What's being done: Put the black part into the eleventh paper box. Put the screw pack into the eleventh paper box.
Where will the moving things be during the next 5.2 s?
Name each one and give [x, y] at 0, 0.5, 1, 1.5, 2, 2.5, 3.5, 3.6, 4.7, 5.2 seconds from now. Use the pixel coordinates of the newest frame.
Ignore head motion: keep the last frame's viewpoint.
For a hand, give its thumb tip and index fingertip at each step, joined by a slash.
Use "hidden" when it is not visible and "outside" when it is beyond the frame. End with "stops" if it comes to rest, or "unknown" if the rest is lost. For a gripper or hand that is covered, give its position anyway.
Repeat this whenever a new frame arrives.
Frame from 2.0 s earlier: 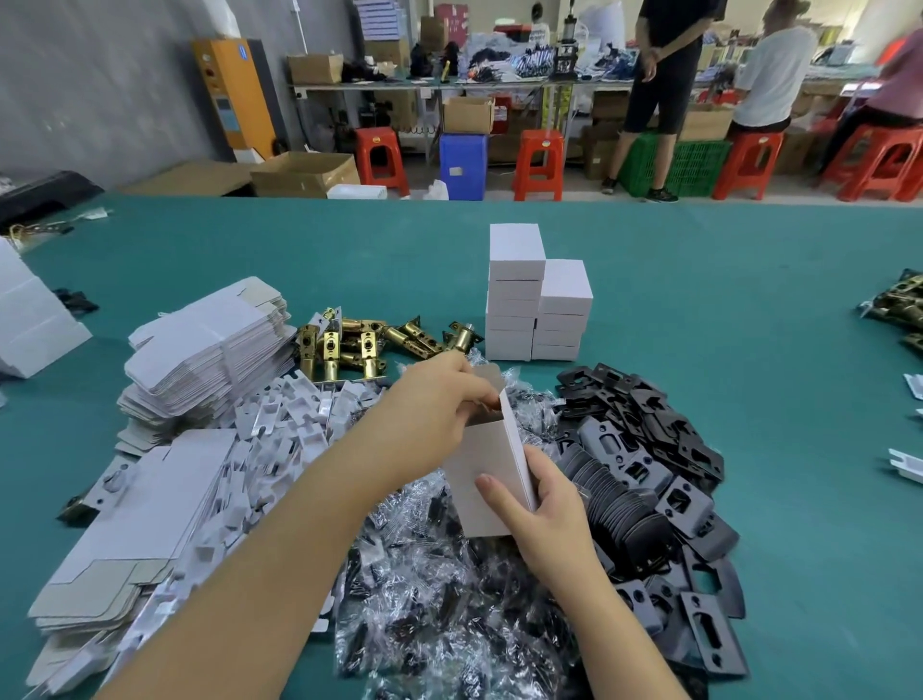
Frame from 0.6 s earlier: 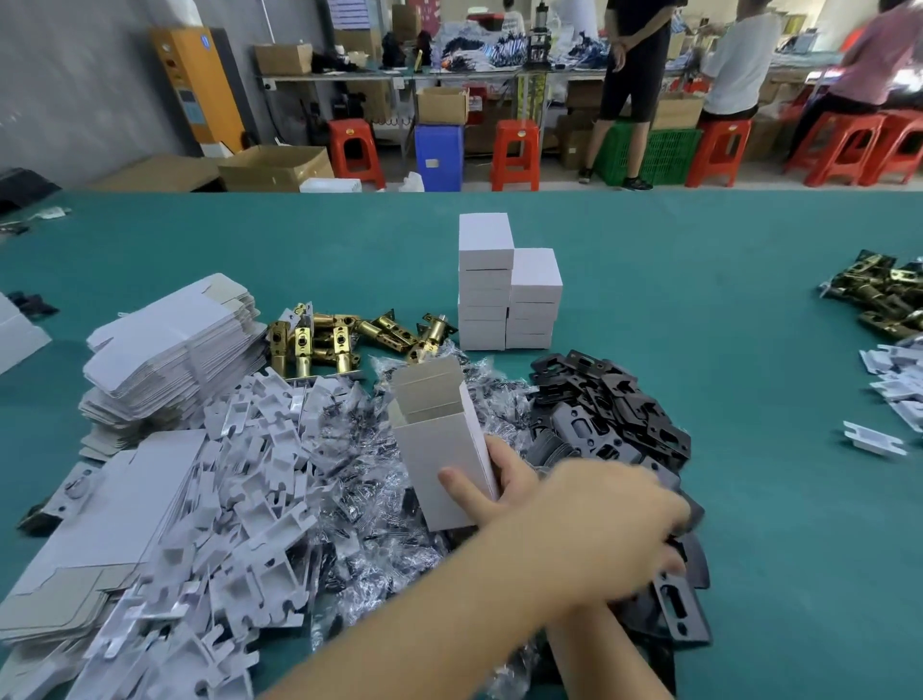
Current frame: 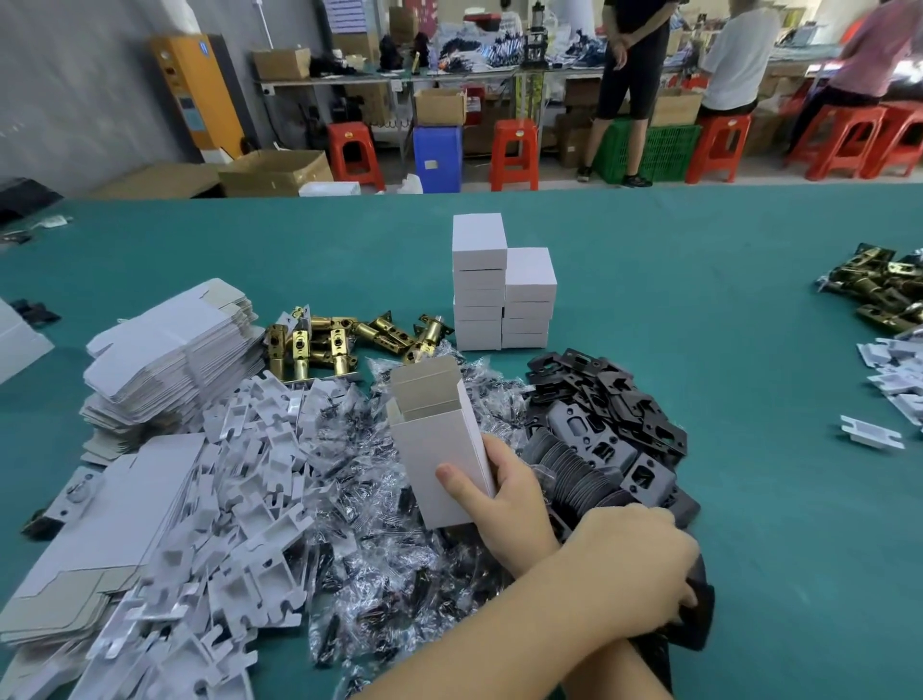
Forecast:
white paper box: [440, 453] [443, 456] [447, 455] [460, 446] [468, 441] [467, 444] [474, 437] [474, 436] [465, 445] [463, 448]
black strike plate: [586, 512] [439, 361] [452, 406] hidden hidden hidden hidden hidden hidden hidden
clear screw pack: hidden hidden hidden hidden hidden hidden [409, 478] [412, 476] [401, 358] [474, 384]
right hand: [444, 471]/[459, 453] [439, 468]/[447, 442] [441, 463]/[445, 442] [452, 456]/[458, 430] [459, 449]/[464, 421] [460, 448]/[460, 418] [465, 445]/[470, 419] [465, 446]/[469, 417] [458, 447]/[465, 419] [454, 446]/[459, 424]

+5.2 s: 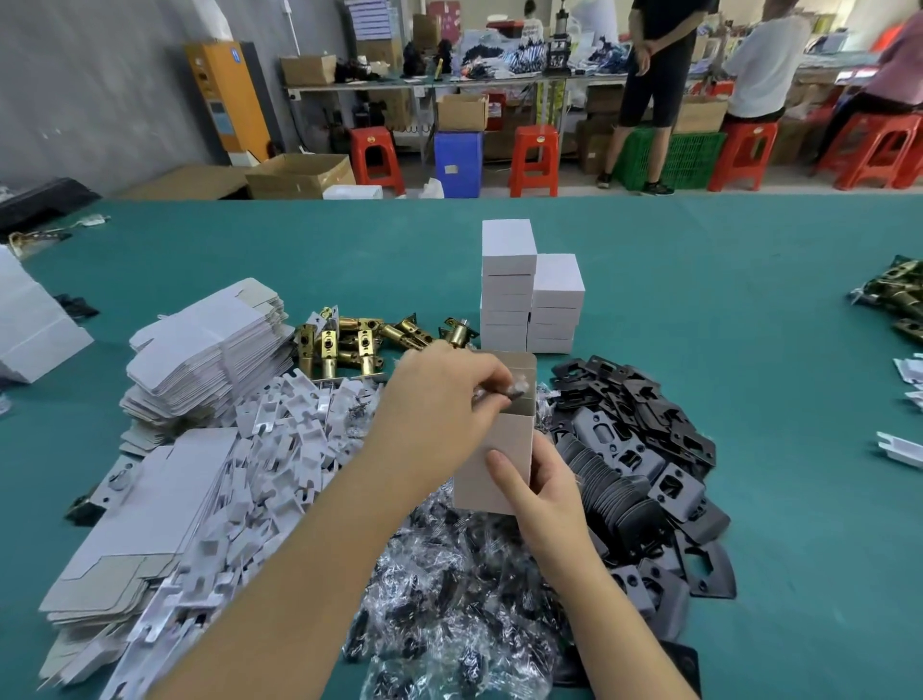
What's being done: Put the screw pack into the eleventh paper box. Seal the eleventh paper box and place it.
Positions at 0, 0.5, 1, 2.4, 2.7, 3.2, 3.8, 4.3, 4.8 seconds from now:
white paper box: [495, 452] [495, 453] [486, 451] [475, 472] [475, 474] stops
left hand: [508, 390]/[514, 382] [494, 373]/[514, 370] [457, 425]/[477, 380] [452, 420]/[446, 386] [449, 414]/[477, 384] [472, 434]/[486, 436] [470, 451]/[486, 413] [473, 442]/[482, 416] [478, 444]/[492, 414]
right hand: [487, 449]/[490, 427] [487, 453]/[488, 428] [488, 453]/[514, 403] [493, 461]/[494, 431] [501, 454]/[495, 426] [507, 453]/[505, 411] [508, 452]/[505, 423] [510, 459]/[507, 418] [508, 457]/[506, 414]

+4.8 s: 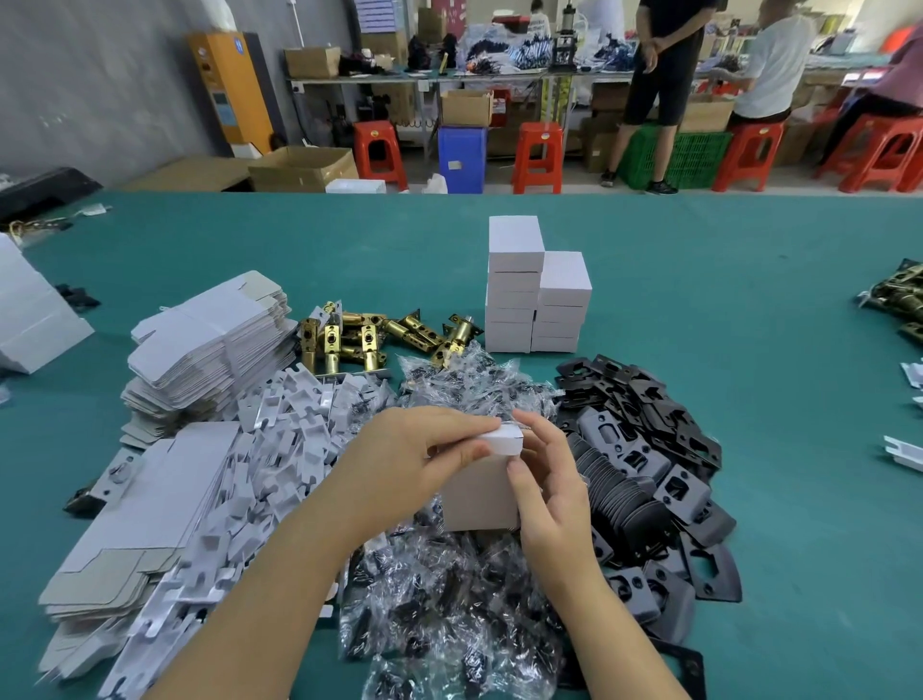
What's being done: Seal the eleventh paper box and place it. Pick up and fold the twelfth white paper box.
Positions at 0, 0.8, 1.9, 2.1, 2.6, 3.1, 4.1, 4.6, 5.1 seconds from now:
white paper box: [482, 479] [484, 481] [479, 482] [480, 480] [496, 447] [560, 365] [561, 257] stops
left hand: [485, 442]/[499, 412] [485, 449]/[507, 423] [462, 459]/[486, 431] [474, 465]/[495, 425] [475, 472]/[488, 424] [500, 411]/[513, 347] [467, 417]/[467, 385] [466, 413]/[468, 384] [467, 407]/[477, 388]
right hand: [515, 456]/[513, 412] [529, 448]/[518, 413] [513, 460]/[498, 443] [513, 459]/[504, 443] [580, 426]/[561, 413] [591, 371]/[581, 353] [593, 262]/[590, 272] [598, 264]/[601, 250] [472, 466]/[465, 434]

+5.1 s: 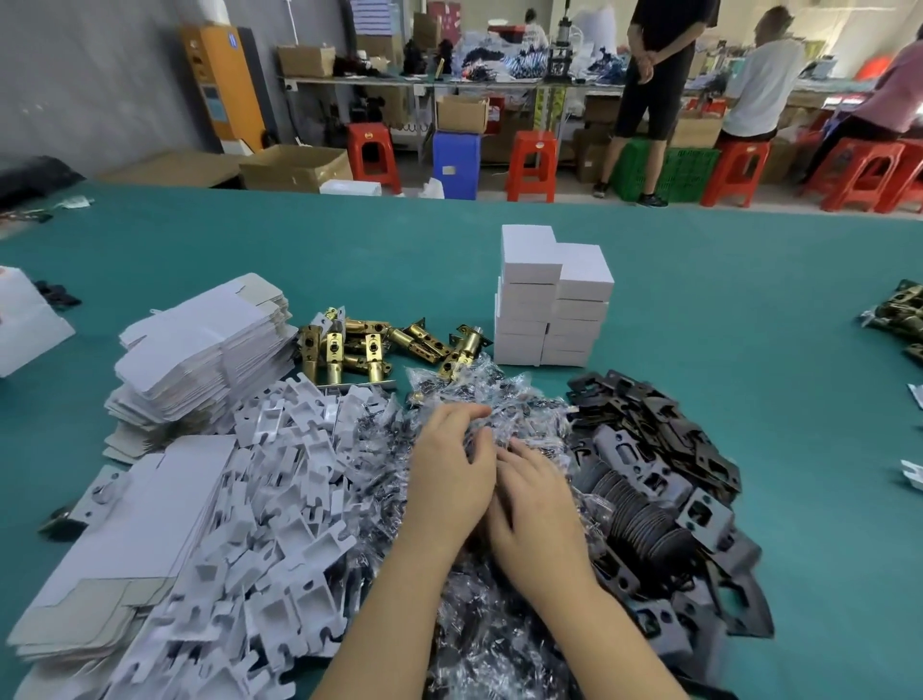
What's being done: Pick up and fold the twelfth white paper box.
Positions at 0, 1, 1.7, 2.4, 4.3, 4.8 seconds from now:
white paper box: [140, 520] [140, 520] [190, 518] [187, 526] [528, 495] [521, 499]
left hand: [483, 425]/[493, 405] [184, 468]/[188, 460] [192, 467]/[194, 449] [216, 464]/[202, 436] [536, 470]/[484, 428] [523, 453]/[457, 384]
right hand: [487, 488]/[479, 453] [480, 481]/[470, 462] [481, 478]/[471, 457] [480, 479]/[470, 460] [531, 454]/[479, 458] unknown

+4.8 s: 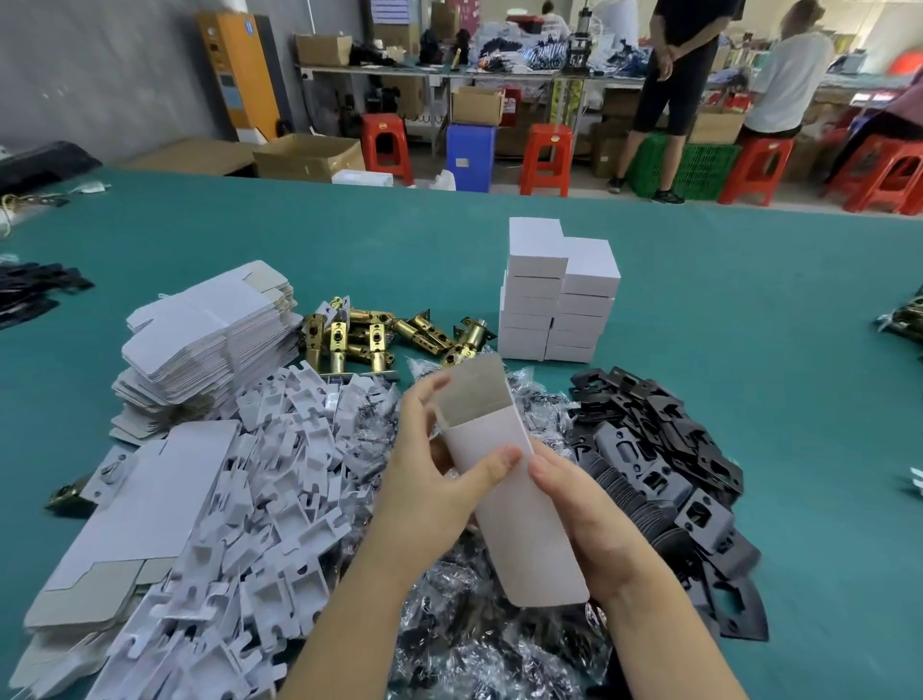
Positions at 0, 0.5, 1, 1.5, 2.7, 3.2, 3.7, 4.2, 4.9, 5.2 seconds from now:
white paper box: [511, 491] [492, 484] [489, 486] [486, 489] [485, 511] [475, 530] [498, 520] [489, 535] stops
left hand: [518, 446]/[455, 375] [471, 436]/[483, 418] [483, 441]/[478, 403] [482, 443]/[467, 394] [457, 441]/[443, 410] [466, 428]/[452, 459] [475, 446]/[489, 428] [457, 443]/[474, 441] [458, 454]/[470, 448] [458, 451]/[472, 446]

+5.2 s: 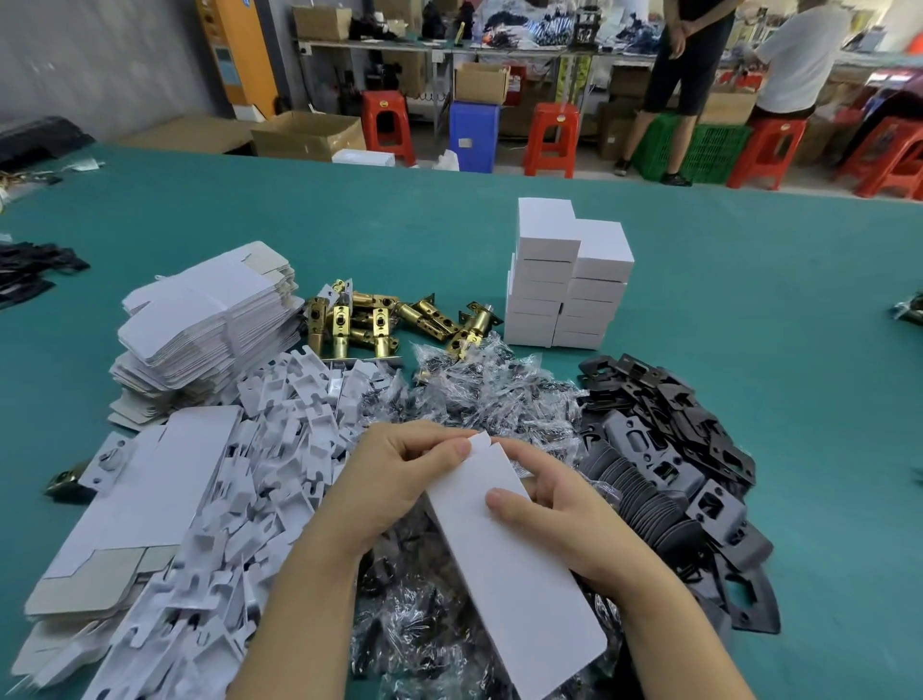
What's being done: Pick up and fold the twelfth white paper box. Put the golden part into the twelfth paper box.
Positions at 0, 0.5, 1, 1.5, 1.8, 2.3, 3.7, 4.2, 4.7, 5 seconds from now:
white paper box: [502, 531] [508, 527] [516, 522] [548, 486] [500, 372] [515, 416] [511, 418] [517, 414] [506, 418] [504, 419]
golden door latch: [381, 332] [381, 332] [381, 332] [381, 332] [381, 332] [381, 332] [509, 291] [501, 346] hidden hidden
left hand: [466, 440]/[481, 435] [471, 428]/[500, 430] [501, 459]/[520, 417] [489, 464]/[523, 403] [482, 427]/[483, 382] [445, 351]/[461, 341] [504, 260]/[521, 234] [521, 359]/[537, 338] [473, 327]/[483, 331] [342, 374]/[336, 380]
right hand: [485, 489]/[472, 442] [496, 469]/[477, 432] [505, 460]/[486, 428] [546, 421]/[521, 452] [529, 448]/[514, 400] [513, 453]/[514, 415] [503, 451]/[500, 416] [516, 446]/[509, 403] [507, 452]/[515, 413] [509, 456]/[514, 413]

